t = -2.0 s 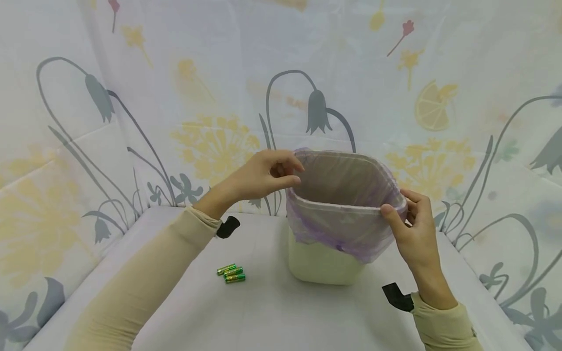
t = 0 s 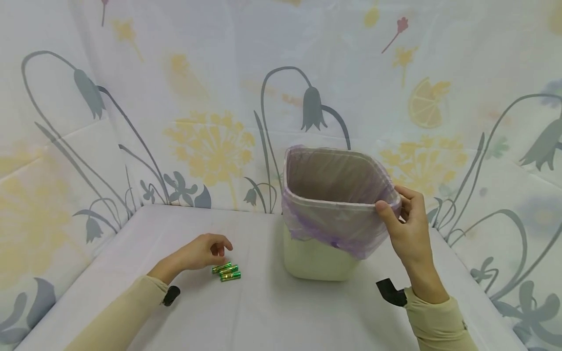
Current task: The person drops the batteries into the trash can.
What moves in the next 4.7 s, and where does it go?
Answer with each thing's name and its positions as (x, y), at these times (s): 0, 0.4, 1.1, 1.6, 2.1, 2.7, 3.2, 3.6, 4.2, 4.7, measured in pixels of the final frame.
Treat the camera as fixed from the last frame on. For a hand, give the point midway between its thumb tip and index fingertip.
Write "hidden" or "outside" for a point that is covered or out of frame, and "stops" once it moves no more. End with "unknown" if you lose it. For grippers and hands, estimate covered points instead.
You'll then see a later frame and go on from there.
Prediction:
green and gold battery: (222, 267) (222, 267) (224, 265) (223, 263) (223, 260) (224, 261) (225, 260) (225, 259) (239, 224) (283, 168)
left hand: (232, 256) (229, 261) (228, 261) (226, 259) (227, 260) (229, 262) (230, 262) (230, 261) (245, 226) (287, 171)

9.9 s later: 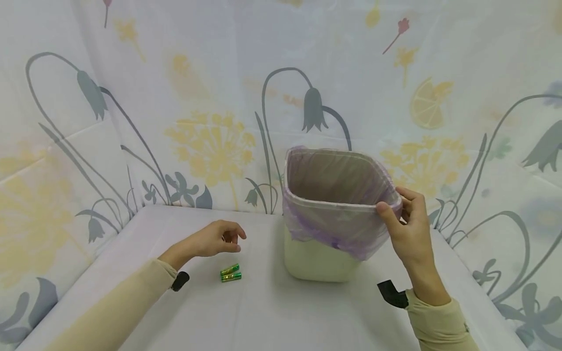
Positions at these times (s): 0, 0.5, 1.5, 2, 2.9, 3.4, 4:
green and gold battery: (230, 270) (230, 270) (232, 266) (233, 264) (232, 264) (233, 260) (250, 219)
left hand: (245, 244) (241, 259) (240, 261) (238, 264) (238, 265) (239, 262) (256, 221)

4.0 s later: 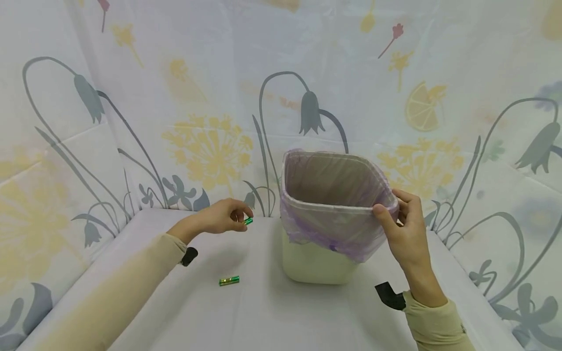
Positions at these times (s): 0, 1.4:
green and gold battery: (248, 221) (330, 173)
left hand: (253, 224) (332, 177)

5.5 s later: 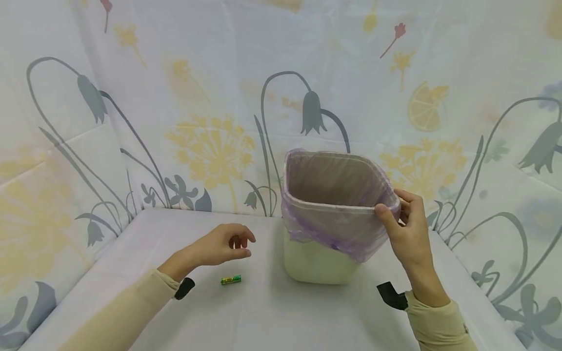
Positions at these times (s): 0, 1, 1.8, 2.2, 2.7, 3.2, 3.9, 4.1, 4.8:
green and gold battery: (231, 280) (231, 280) (235, 280) (235, 279) (236, 276) (241, 258) (251, 206) (259, 194) (308, 164)
left hand: (255, 248) (241, 274) (239, 281) (240, 281) (241, 278) (246, 259) (256, 208) (264, 196) (312, 169)

